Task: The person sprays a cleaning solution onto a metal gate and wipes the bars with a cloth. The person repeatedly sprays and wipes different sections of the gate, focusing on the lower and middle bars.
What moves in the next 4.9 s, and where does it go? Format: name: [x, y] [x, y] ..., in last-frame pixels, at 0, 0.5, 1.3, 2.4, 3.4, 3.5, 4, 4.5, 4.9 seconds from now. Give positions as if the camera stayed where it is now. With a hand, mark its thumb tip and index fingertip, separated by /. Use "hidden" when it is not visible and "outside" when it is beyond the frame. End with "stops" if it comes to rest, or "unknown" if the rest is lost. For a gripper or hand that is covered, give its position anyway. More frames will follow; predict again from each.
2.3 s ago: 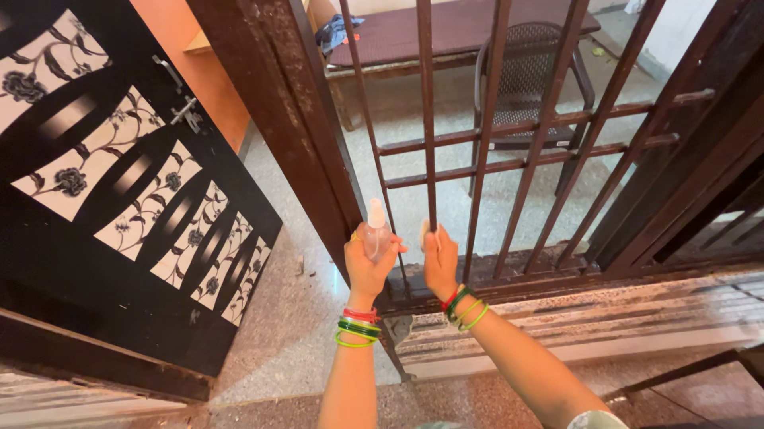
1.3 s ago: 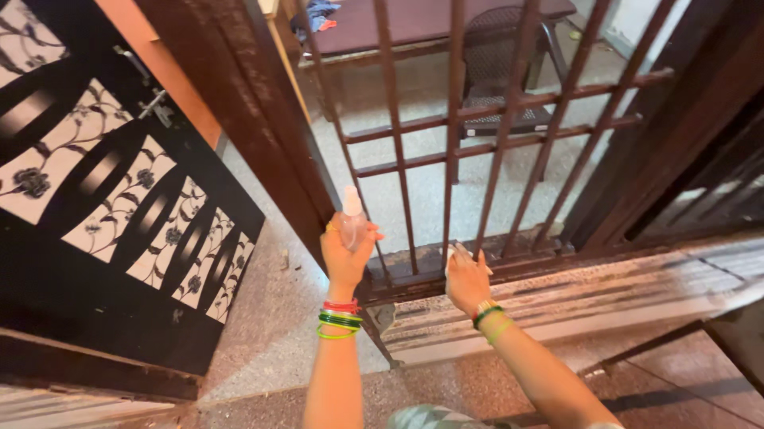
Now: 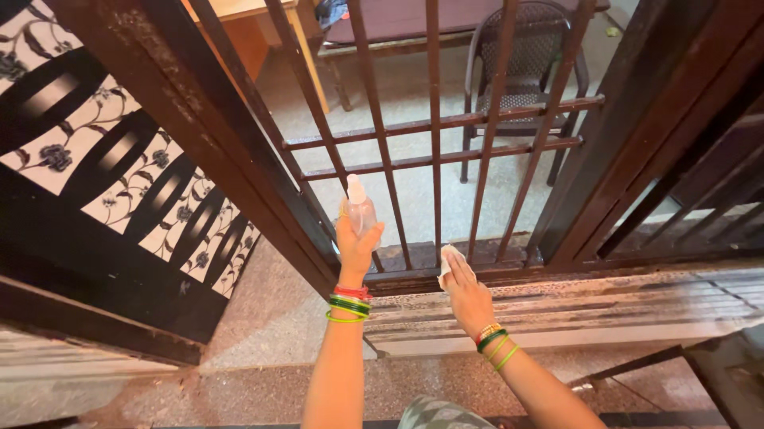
small clear spray bottle: [358, 206] [354, 203] [357, 204] [357, 208] [355, 205] [355, 206] [346, 207] [338, 207] [333, 208]
white wiping cloth: [448, 265] [472, 260] [484, 262] [512, 252] [519, 255] [550, 269] [542, 263] [537, 260] [533, 249]
left hand: [381, 224]/[366, 201] [373, 221]/[359, 194] [376, 219]/[362, 196] [377, 224]/[364, 201] [377, 221]/[361, 197] [377, 221]/[360, 196] [372, 222]/[354, 203] [365, 222]/[349, 206] [359, 222]/[344, 206]
right hand: [445, 280]/[446, 269] [491, 270]/[485, 255] [479, 281]/[475, 271] [503, 270]/[505, 265] [511, 267]/[512, 258] [539, 281]/[538, 268] [531, 282]/[535, 255] [537, 280]/[537, 251] [529, 273]/[527, 265]

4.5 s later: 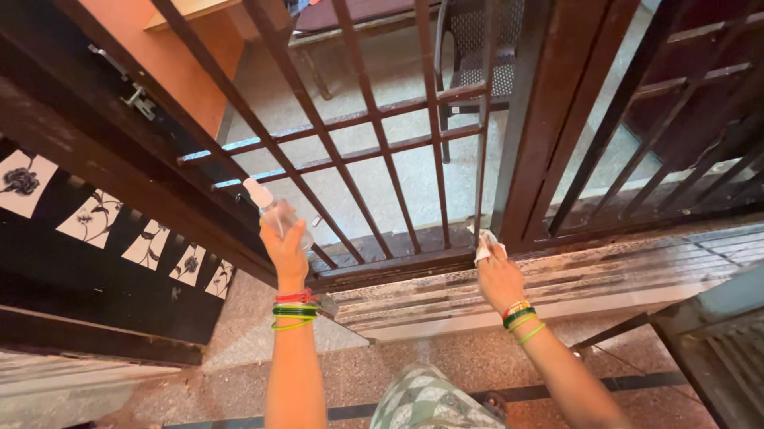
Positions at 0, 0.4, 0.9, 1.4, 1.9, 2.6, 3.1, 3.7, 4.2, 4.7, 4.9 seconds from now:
small clear spray bottle: [273, 211] [267, 213] [269, 214] [277, 211] [294, 206] [302, 208] [299, 215] [292, 211] [285, 215] [287, 214] [296, 213]
white wiping cloth: [485, 244] [486, 233] [483, 231] [483, 236] [430, 262] [427, 265] [371, 250] [444, 233] [371, 276] [410, 242] [360, 254]
left hand: [301, 224]/[286, 209] [295, 224]/[280, 210] [297, 222]/[276, 205] [303, 222]/[286, 207] [313, 221]/[297, 198] [319, 226]/[309, 205] [319, 225]/[306, 204] [312, 226]/[297, 200] [307, 227]/[295, 208] [307, 229]/[296, 202] [312, 230]/[303, 205]
right hand: [485, 264]/[485, 236] [482, 256]/[481, 248] [478, 260]/[479, 245] [485, 262]/[480, 245] [419, 278]/[423, 252] [416, 288]/[427, 262] [361, 292]/[357, 270] [405, 258]/[424, 235] [367, 305]/[355, 270] [391, 282]/[398, 252] [357, 284]/[352, 266]

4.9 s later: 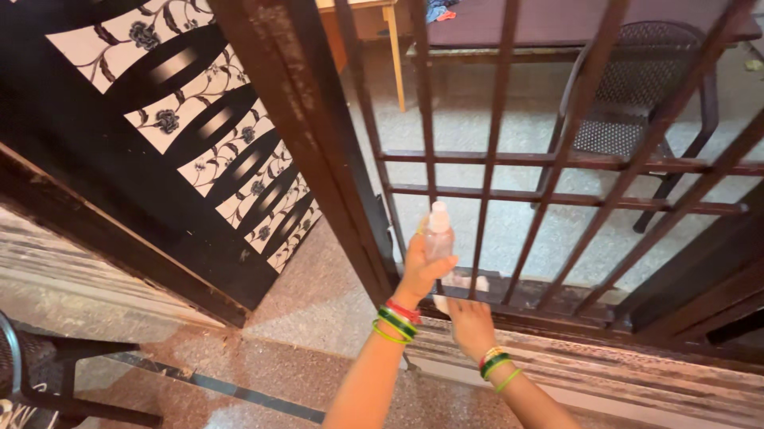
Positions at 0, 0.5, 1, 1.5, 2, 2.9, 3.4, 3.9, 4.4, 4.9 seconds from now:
small clear spray bottle: [438, 235] [443, 240] [444, 241] [432, 265] [371, 242] [363, 254] stops
white wiping cloth: [463, 287] [450, 300] [461, 304] [440, 319] [433, 285] [431, 287] [429, 289] [433, 295] [450, 232] [444, 277]
left hand: [454, 259]/[447, 227] [456, 264]/[454, 238] [455, 268]/[454, 237] [438, 288]/[427, 257] [387, 263]/[383, 232] [375, 270]/[374, 238] [372, 275]/[371, 242] stops
right hand: [452, 318]/[451, 297] [458, 329]/[453, 292] [455, 328]/[452, 291] [452, 339]/[441, 304] [426, 304]/[428, 281] [424, 300]/[428, 291] [420, 296]/[425, 289] [423, 292]/[430, 271] [431, 218]/[431, 229] [430, 265]/[430, 268]

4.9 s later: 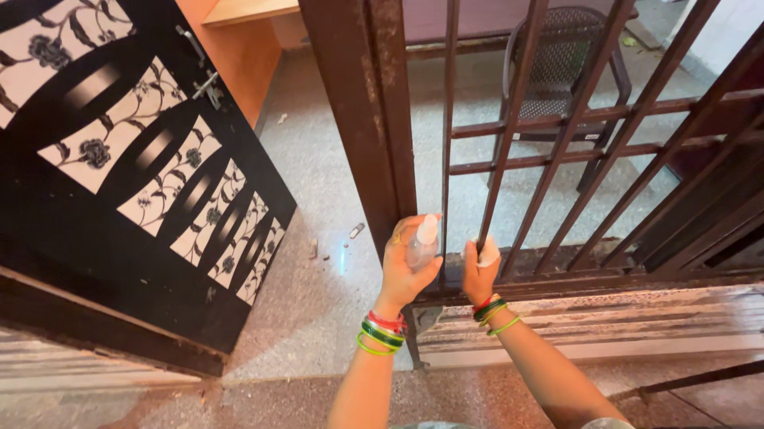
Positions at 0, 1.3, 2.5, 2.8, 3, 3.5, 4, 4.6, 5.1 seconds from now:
small clear spray bottle: [424, 243] [424, 242] [398, 198] [397, 194] [405, 184] [373, 157] [365, 169] stops
white wiping cloth: [486, 251] [536, 227] [587, 204] [548, 253] [544, 251] [641, 205] [618, 212] [680, 265] [693, 180]
left hand: [439, 259]/[433, 223] [444, 255]/[433, 220] [424, 209]/[408, 194] [424, 205]/[409, 192] [434, 197]/[418, 181] [410, 163]/[388, 163] [398, 169]/[385, 172] [392, 172]/[379, 177] [392, 168]/[386, 176]
right hand: [469, 242]/[469, 246] [525, 213]/[519, 221] [577, 193]/[566, 198] [536, 244]/[533, 245] [544, 254]/[536, 244] [623, 201]/[624, 191] [602, 203]/[600, 201] [692, 261]/[681, 240] [679, 170]/[673, 177]

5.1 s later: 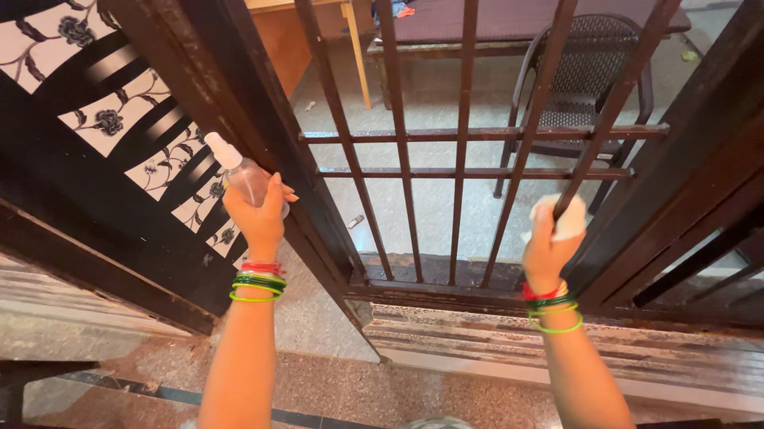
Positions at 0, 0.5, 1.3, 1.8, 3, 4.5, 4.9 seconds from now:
white wiping cloth: [561, 217] [565, 310] [596, 234] [557, 283] [581, 296] [565, 293] [576, 320]
right hand: [548, 206]/[546, 212] [574, 308]/[566, 294] [576, 225]/[588, 216] [544, 281]/[554, 264] [563, 306]/[562, 292] [559, 317]/[554, 302] [571, 325]/[574, 306]

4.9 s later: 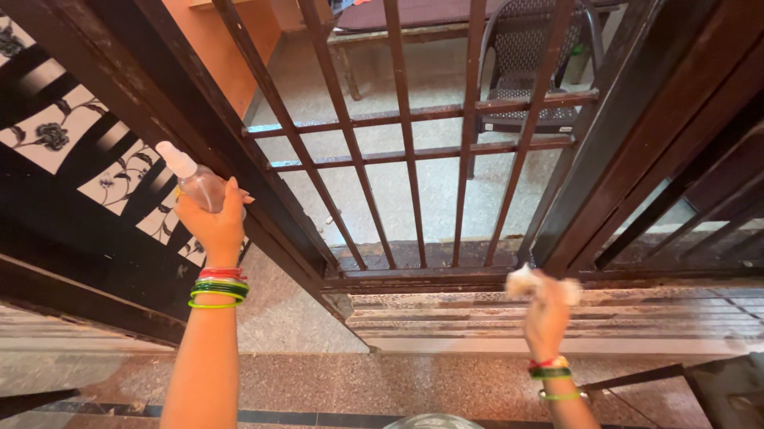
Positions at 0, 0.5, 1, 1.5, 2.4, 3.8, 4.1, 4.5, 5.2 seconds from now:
small clear spray bottle: [196, 179] [189, 178] [192, 179] [205, 180] [232, 188] [238, 187] [244, 189] [236, 185] [233, 181]
white wiping cloth: [540, 286] [522, 261] [521, 279] [461, 281] [394, 277] [325, 289] [328, 280] [346, 265] [321, 292]
left hand: [234, 179]/[216, 182] [226, 179]/[200, 175] [230, 178]/[214, 181] [240, 178]/[227, 180] [258, 191]/[239, 191] [256, 196]/[241, 192] [261, 198]/[247, 191] [254, 196]/[240, 191] [252, 195]/[239, 189]
right hand: [536, 291]/[536, 273] [518, 288]/[517, 279] [500, 294]/[510, 277] [463, 299]/[468, 300] [376, 288]/[382, 270] [336, 300]/[326, 278] [333, 296]/[323, 275] [341, 286]/[343, 264] [321, 286]/[330, 290]

